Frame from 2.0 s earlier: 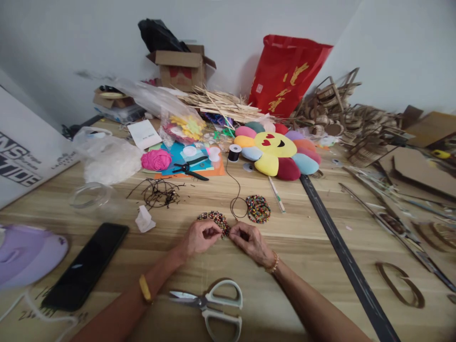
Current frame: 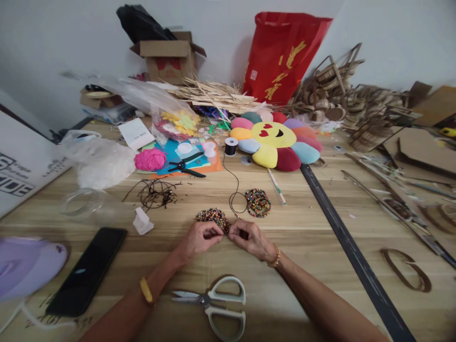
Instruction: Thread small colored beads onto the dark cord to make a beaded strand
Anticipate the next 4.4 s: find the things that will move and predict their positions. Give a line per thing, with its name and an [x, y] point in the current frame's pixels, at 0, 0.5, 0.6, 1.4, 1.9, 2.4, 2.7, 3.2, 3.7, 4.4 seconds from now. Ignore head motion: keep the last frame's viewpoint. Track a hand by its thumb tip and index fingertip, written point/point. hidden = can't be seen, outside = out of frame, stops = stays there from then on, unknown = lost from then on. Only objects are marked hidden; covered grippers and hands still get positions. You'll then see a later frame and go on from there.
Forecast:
right hand: [230, 237]/[230, 239] [231, 237]/[231, 239] [231, 237]/[230, 239] [231, 237]/[230, 239] [230, 237]/[230, 239] [228, 239]/[229, 240] [229, 238]/[228, 239] [228, 240]/[227, 238] [228, 241]/[228, 243] [236, 228]/[237, 230]

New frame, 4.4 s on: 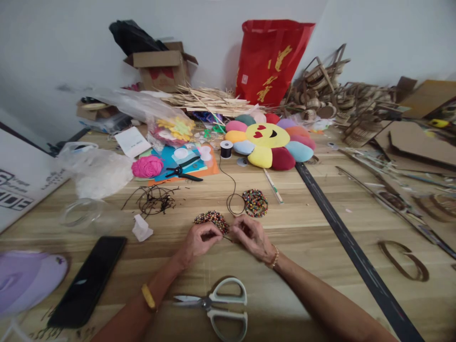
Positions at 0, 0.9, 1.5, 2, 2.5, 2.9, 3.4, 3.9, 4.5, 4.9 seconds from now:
right hand: [233, 229]/[234, 231] [226, 239]/[227, 240] [237, 223]/[238, 226] [234, 226]/[235, 230] [229, 237]/[229, 240] [228, 238]/[229, 241] [229, 238]/[229, 242] [229, 238]/[229, 241] [228, 239]/[229, 242] [226, 241]/[227, 240]

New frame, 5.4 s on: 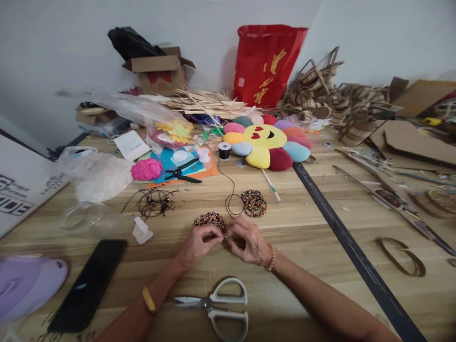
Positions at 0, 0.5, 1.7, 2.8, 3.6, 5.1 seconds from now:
left hand: [222, 239]/[221, 242] [221, 242]/[221, 241] [222, 239]/[221, 238] [196, 234]/[198, 237] [194, 213]/[197, 213] [215, 237]/[216, 212]
right hand: [231, 241]/[229, 239] [246, 220]/[241, 220] [227, 243]/[225, 242] [239, 220]/[239, 220] stops

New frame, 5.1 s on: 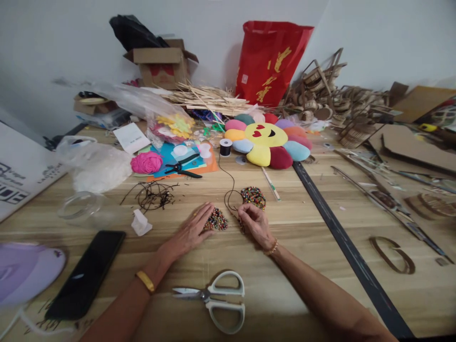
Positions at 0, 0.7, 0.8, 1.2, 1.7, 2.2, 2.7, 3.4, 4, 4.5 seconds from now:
left hand: [215, 231]/[216, 207] [215, 230]/[215, 205] [215, 230]/[215, 205] [215, 229]/[215, 206] [214, 229]/[214, 206] [214, 230]/[215, 206] [214, 231]/[215, 207] [203, 213]/[208, 201] [196, 207]/[202, 203] [209, 218]/[205, 228]
right hand: [239, 211]/[240, 215] [238, 212]/[238, 216] [238, 212]/[238, 216] [242, 208]/[243, 211] [251, 203]/[251, 207] [241, 212]/[242, 215] [230, 228]/[229, 230] [227, 236]/[228, 239] [231, 236]/[230, 240] [229, 234]/[229, 238]

